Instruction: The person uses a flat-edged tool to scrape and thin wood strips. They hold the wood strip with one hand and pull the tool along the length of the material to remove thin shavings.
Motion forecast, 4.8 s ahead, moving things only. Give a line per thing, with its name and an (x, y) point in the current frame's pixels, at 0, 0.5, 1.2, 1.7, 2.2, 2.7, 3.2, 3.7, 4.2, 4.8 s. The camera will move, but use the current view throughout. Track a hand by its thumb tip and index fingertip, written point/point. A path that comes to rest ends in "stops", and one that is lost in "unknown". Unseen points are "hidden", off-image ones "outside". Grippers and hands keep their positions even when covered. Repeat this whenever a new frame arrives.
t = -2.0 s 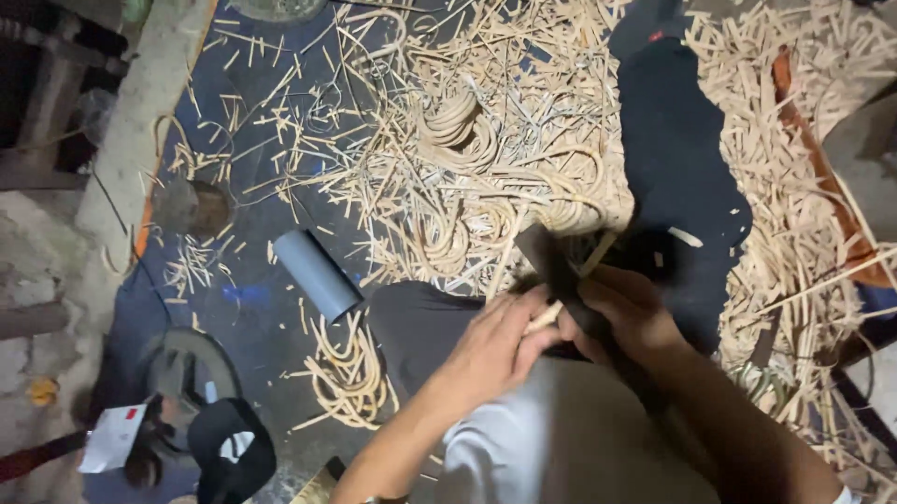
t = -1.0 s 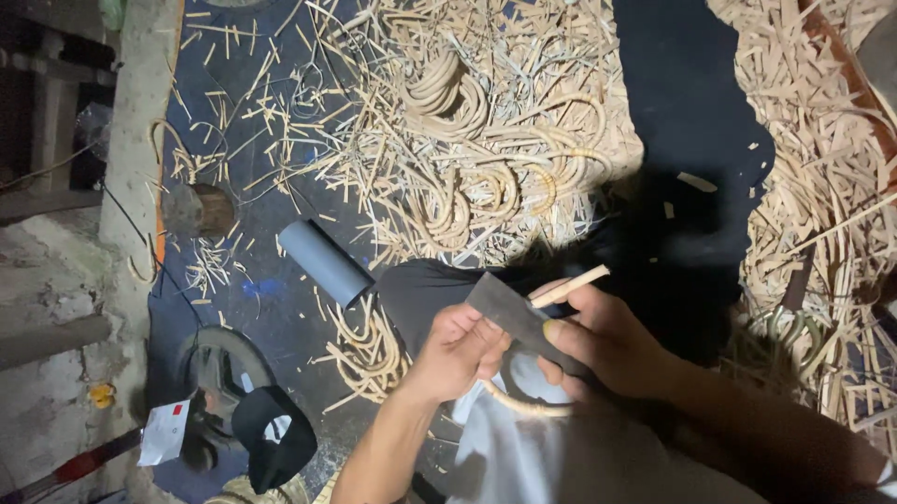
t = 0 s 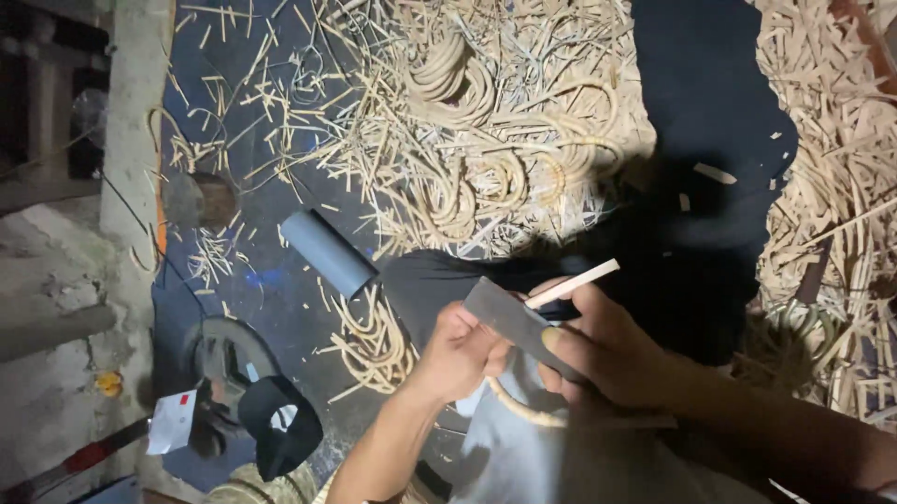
dark flat-bladed knife: (530, 333) (531, 331) (617, 256) (527, 329) (544, 313) (523, 340) (554, 314) (524, 339) (574, 289) (527, 331)
U-shaped rattan strip: (496, 389) (499, 385) (447, 385) (483, 398) (468, 400) (483, 401) (475, 423) (472, 399) (463, 427) (472, 420)
left hand: (506, 319)/(519, 326) (508, 321)/(522, 332) (437, 324)/(456, 306) (496, 335)/(505, 357) (464, 331)/(483, 317) (494, 338)/(510, 340) (478, 365)/(497, 348) (482, 328)/(489, 351) (470, 361)/(486, 347) (472, 359)/(494, 344)
right hand: (552, 335)/(527, 303) (556, 339)/(524, 296) (646, 263)/(637, 238) (552, 335)/(528, 319) (561, 323)/(550, 276) (549, 344)/(521, 327) (588, 311)/(570, 315) (545, 344)/(526, 327) (602, 297)/(590, 311) (553, 335)/(540, 334)

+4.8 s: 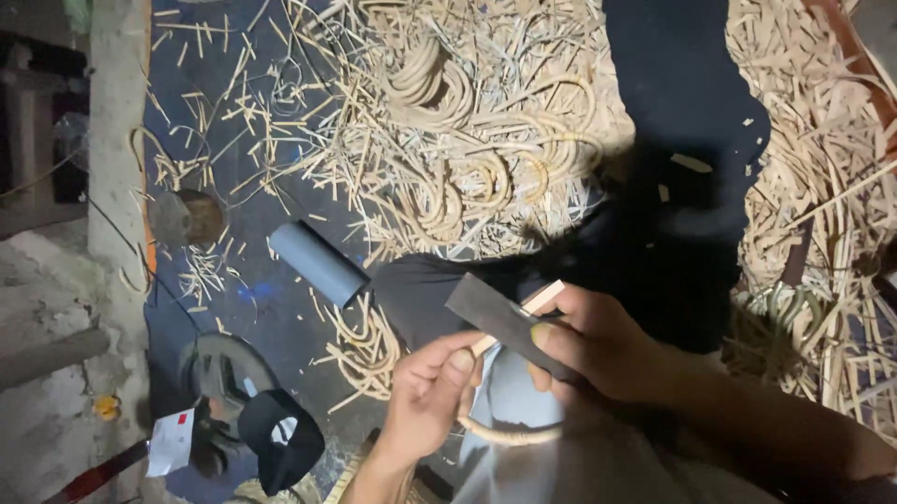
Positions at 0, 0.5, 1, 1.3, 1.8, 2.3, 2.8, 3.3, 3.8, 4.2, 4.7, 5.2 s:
dark flat-bladed knife: (514, 330) (503, 351) (530, 317) (527, 315) (523, 311) (541, 292) (517, 323) (518, 320) (520, 321) (559, 261) (589, 279) (555, 274)
U-shaped rattan strip: (465, 421) (470, 423) (468, 432) (437, 450) (455, 426) (450, 428) (454, 432) (452, 435) (447, 442) (437, 452) (442, 361) (413, 313)
left hand: (462, 361)/(484, 345) (475, 350)/(489, 367) (467, 373)/(488, 355) (433, 387)/(451, 368) (450, 367)/(470, 346) (440, 372)/(459, 352) (449, 376)/(466, 355) (450, 382)/(467, 359) (441, 389)/(458, 365) (429, 397)/(442, 373) (401, 306)/(418, 283) (476, 341)/(465, 304)
right hand: (540, 333)/(528, 332) (536, 358)/(512, 337) (556, 320)/(539, 326) (659, 262)/(638, 253) (550, 315)/(539, 302) (575, 301)/(562, 284) (547, 325)/(533, 312) (548, 323)/(531, 322) (547, 321)/(531, 317) (591, 287)/(585, 271) (624, 292)/(606, 307) (573, 262)/(550, 300)

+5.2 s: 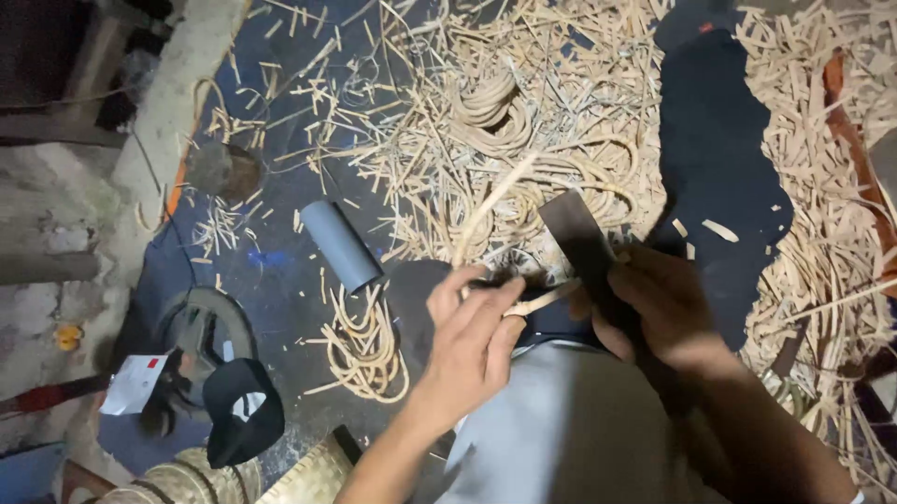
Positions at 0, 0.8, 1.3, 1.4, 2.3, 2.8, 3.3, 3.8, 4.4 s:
dark flat-bladed knife: (600, 277) (568, 332) (586, 321) (588, 321) (603, 318) (551, 350) (559, 346) (568, 342) (553, 340)
U-shaped rattan strip: (465, 284) (485, 288) (438, 343) (393, 351) (432, 342) (442, 328) (354, 385) (439, 328) (433, 325)
left hand: (516, 322)/(516, 285) (554, 329)/(564, 322) (524, 379)/(531, 358) (482, 393)/(489, 379) (514, 382)/(520, 360) (521, 368)/(527, 352) (459, 372)/(464, 357) (517, 368)/(523, 352) (515, 363)/(522, 344)
right hand: (619, 268)/(589, 301) (590, 330)/(562, 315) (610, 321)/(582, 321) (666, 287)/(640, 287) (634, 318)/(608, 320) (577, 354)/(550, 345) (592, 357)/(570, 347) (590, 345)/(571, 347) (590, 342)/(565, 323)

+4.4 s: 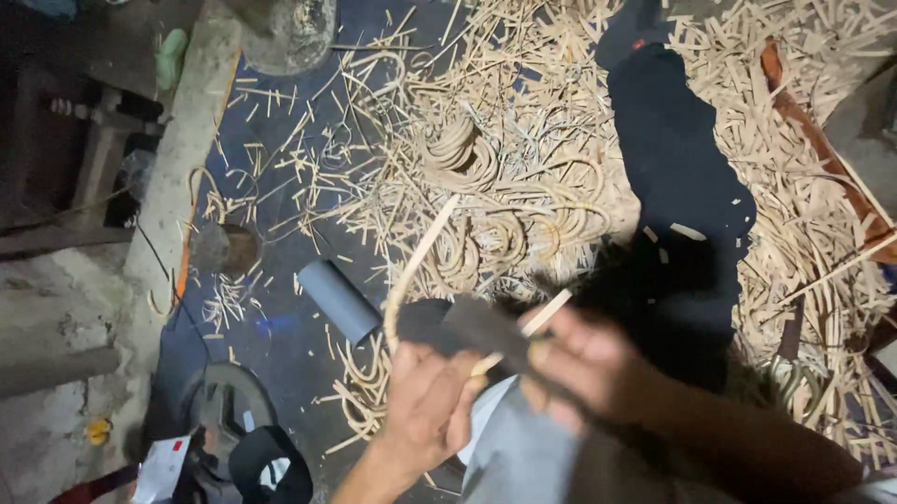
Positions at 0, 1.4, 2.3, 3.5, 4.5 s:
dark flat-bladed knife: (514, 350) (515, 343) (526, 339) (657, 247) (602, 264)
U-shaped rattan strip: (395, 350) (385, 356) (380, 365) (349, 364) hidden
left hand: (478, 375)/(478, 355) (467, 381)/(465, 357) (459, 393)/(458, 371) (396, 322)/(374, 315) (416, 272)/(427, 265)
right hand: (547, 346)/(524, 332) (541, 338)/(527, 336) (549, 342)/(532, 330) (669, 247)/(656, 244) (599, 288)/(598, 259)

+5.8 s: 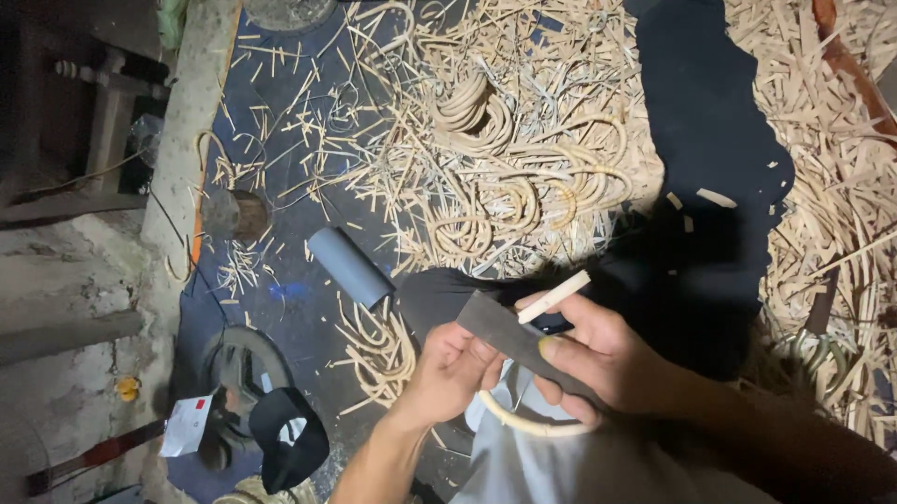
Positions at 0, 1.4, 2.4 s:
dark flat-bladed knife: (524, 347) (564, 285) (547, 292)
U-shaped rattan strip: (492, 405) (465, 401) (463, 406)
left hand: (496, 335)/(514, 347) (463, 338)/(484, 320) (461, 345)/(481, 328)
right hand: (550, 345)/(514, 310) (590, 301)/(579, 276) (586, 315)/(571, 287)

